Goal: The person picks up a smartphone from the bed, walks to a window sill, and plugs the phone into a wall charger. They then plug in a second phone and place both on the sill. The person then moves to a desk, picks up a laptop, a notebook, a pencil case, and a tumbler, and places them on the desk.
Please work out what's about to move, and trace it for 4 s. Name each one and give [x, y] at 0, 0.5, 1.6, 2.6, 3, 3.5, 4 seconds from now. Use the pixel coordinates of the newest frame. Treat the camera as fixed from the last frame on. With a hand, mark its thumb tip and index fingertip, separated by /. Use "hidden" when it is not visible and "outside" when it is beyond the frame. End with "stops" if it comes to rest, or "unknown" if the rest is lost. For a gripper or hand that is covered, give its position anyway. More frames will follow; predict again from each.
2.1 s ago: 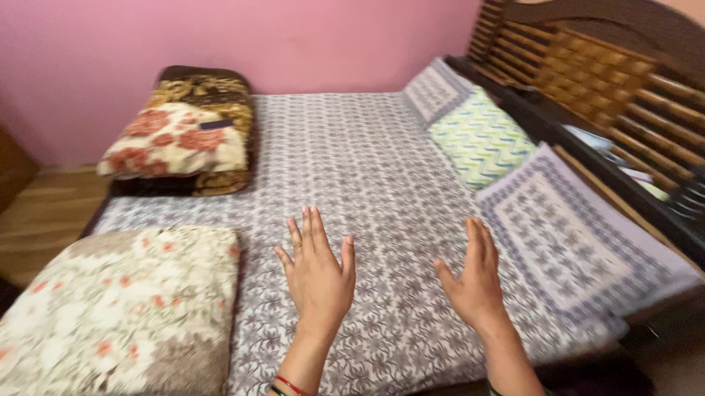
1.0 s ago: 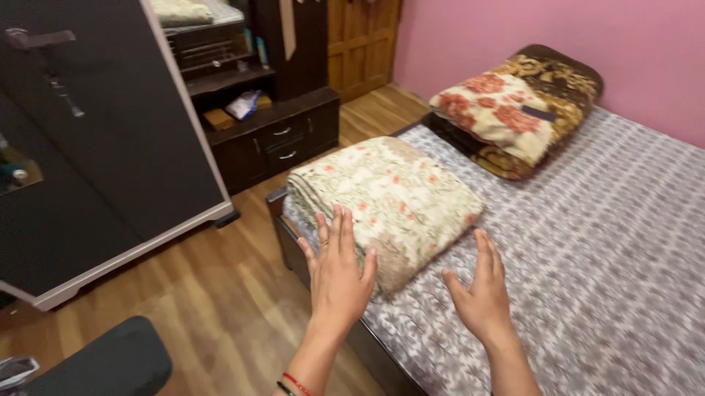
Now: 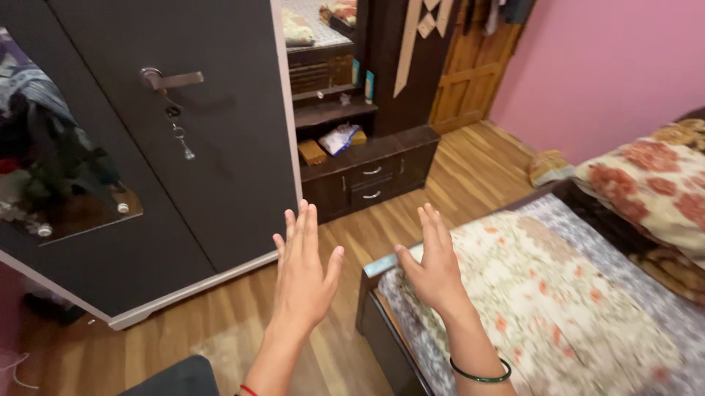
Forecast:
left hand: [339, 250]/[307, 206] [303, 163]/[284, 134] [409, 126]/[405, 105] [556, 123]/[565, 100] [610, 130]/[627, 108] [683, 137]/[703, 117] outside
right hand: [399, 249]/[423, 210] [342, 160]/[356, 132] [443, 138]/[461, 125] [593, 134]/[612, 130] [650, 151]/[659, 153] outside outside

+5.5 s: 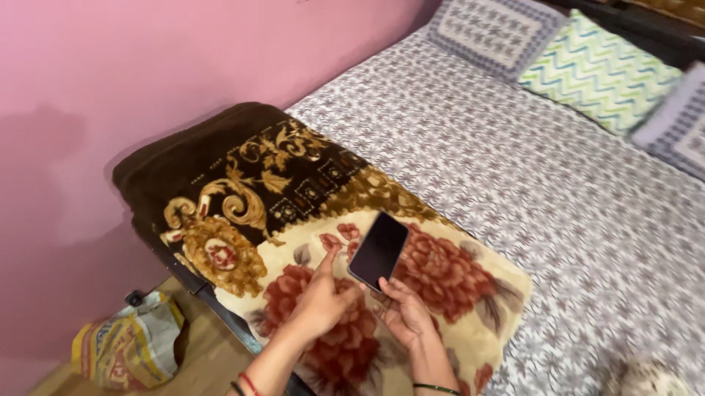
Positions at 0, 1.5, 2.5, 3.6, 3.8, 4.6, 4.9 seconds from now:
smartphone with light-coloured rim: [379, 252] outside outside hidden hidden hidden hidden
left hand: [359, 291]/[332, 250] outside unknown
right hand: [385, 283]/[380, 279] outside unknown

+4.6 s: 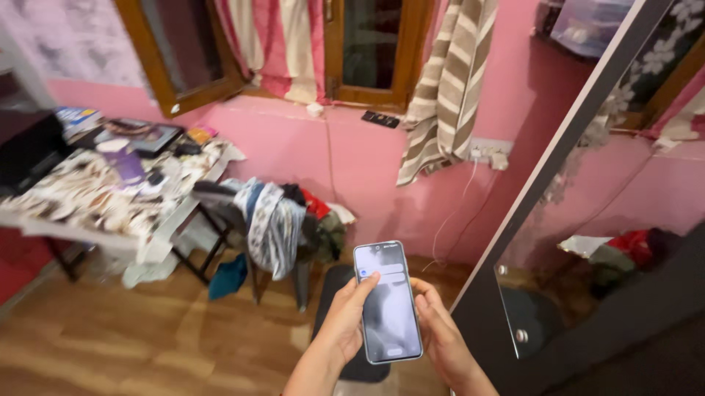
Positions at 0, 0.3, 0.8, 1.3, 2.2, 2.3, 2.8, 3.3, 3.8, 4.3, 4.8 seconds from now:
smartphone with light-coloured rim: [387, 301] [389, 237] [418, 183] [448, 150] [445, 140] [441, 138] [438, 144] [443, 139] [411, 154] [353, 147] [328, 135]
small white charger with white cable: [476, 154] [476, 154] [476, 154] [476, 154] [482, 166] [482, 167] [483, 165] [485, 165] [434, 146] [377, 114] [348, 113]
left hand: [375, 276]/[384, 275] [380, 226]/[393, 231] [415, 173]/[420, 178] [447, 141]/[448, 147] [434, 130]/[451, 136] [425, 129]/[446, 133] [426, 134]/[442, 139] [431, 128]/[451, 135] [411, 147]/[416, 154] [353, 142]/[360, 148] [328, 131]/[334, 134]
right hand: [423, 297]/[403, 284] [421, 231]/[404, 225] [441, 172]/[430, 172] [478, 137]/[470, 138] [483, 166]/[489, 173] [482, 164]/[488, 172] [487, 159]/[476, 168] [483, 170]/[478, 170] [436, 150]/[431, 150] [380, 118]/[374, 121] [351, 119]/[349, 121]

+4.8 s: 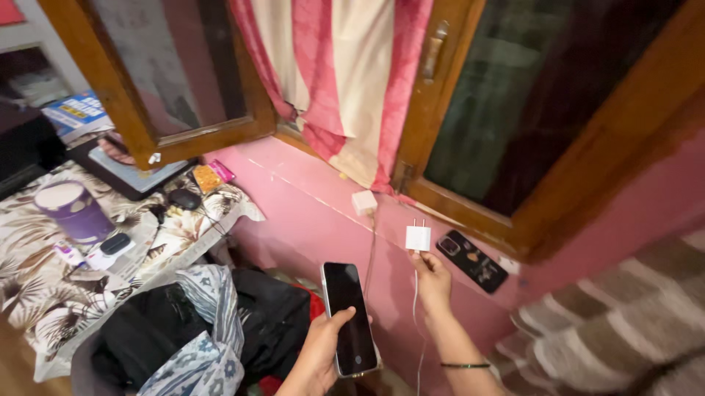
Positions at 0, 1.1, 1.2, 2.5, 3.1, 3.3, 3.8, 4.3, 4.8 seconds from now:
smartphone with light-coloured rim: [349, 318] [365, 299] [365, 299] outside outside outside outside outside outside
small white charger with white cable: [418, 238] [413, 223] stops
left hand: [351, 310]/[363, 314] [365, 290]/[366, 288] [365, 291]/[366, 288] outside outside outside outside outside outside
right hand: [416, 258]/[413, 256] [407, 239]/[414, 240] [407, 240]/[414, 240] [502, 385]/[496, 377] outside outside outside outside outside

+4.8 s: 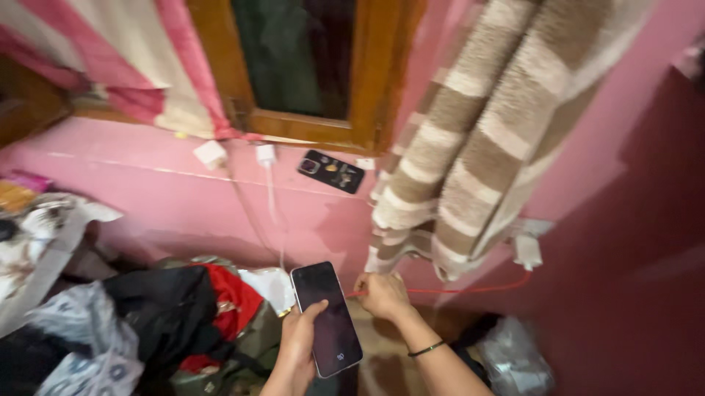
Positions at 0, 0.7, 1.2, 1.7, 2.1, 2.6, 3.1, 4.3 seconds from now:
smartphone with light-coloured rim: [326, 318] [169, 344] [96, 370] [66, 357] [73, 318] [85, 303] [95, 298] [82, 295]
red charging cable: [413, 291] [273, 275] [128, 275] [105, 311] [193, 335] [185, 316] [197, 337] [208, 333]
left hand: [324, 302]/[324, 296] [147, 330]/[157, 319] [63, 363]/[74, 353] [31, 352]/[37, 338] [25, 311]/[58, 293] [50, 298]/[76, 275] [62, 289]/[86, 275] [56, 287]/[58, 278]
right hand: [359, 296]/[356, 290] [190, 263]/[186, 254] [114, 279]/[109, 271] [71, 296]/[42, 251] [119, 240]/[118, 243] [159, 293]/[183, 320] [156, 310]/[182, 337] [181, 305]/[192, 334]

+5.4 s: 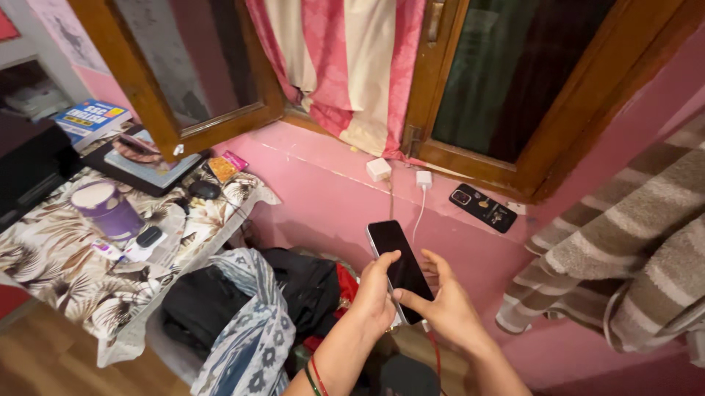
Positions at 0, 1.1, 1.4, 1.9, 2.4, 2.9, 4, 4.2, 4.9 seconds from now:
smartphone with light-coloured rim: [400, 271] [472, 213] [477, 210] [449, 204] [430, 193] [428, 185] [434, 184] stops
small white charger with white cable: [423, 178] [423, 178] [437, 181] [412, 177] [392, 171] [393, 166] stops
larger white charger with tan cable: [378, 169] [378, 169] [378, 169] [393, 169] [374, 162] [376, 158] stops
left hand: [395, 251]/[401, 252] [444, 194]/[434, 182] [446, 201]/[446, 180] [416, 192]/[419, 180] [394, 184]/[397, 175] [392, 195]/[395, 171] [536, 275]/[529, 238] [552, 310]/[549, 271] [702, 347]/outside
right hand: [397, 294]/[425, 252] [461, 229]/[487, 209] [468, 228]/[494, 205] [444, 221]/[460, 199] [428, 215]/[442, 184] [427, 206]/[442, 178] [554, 275]/[553, 267] [565, 310]/[565, 302] outside

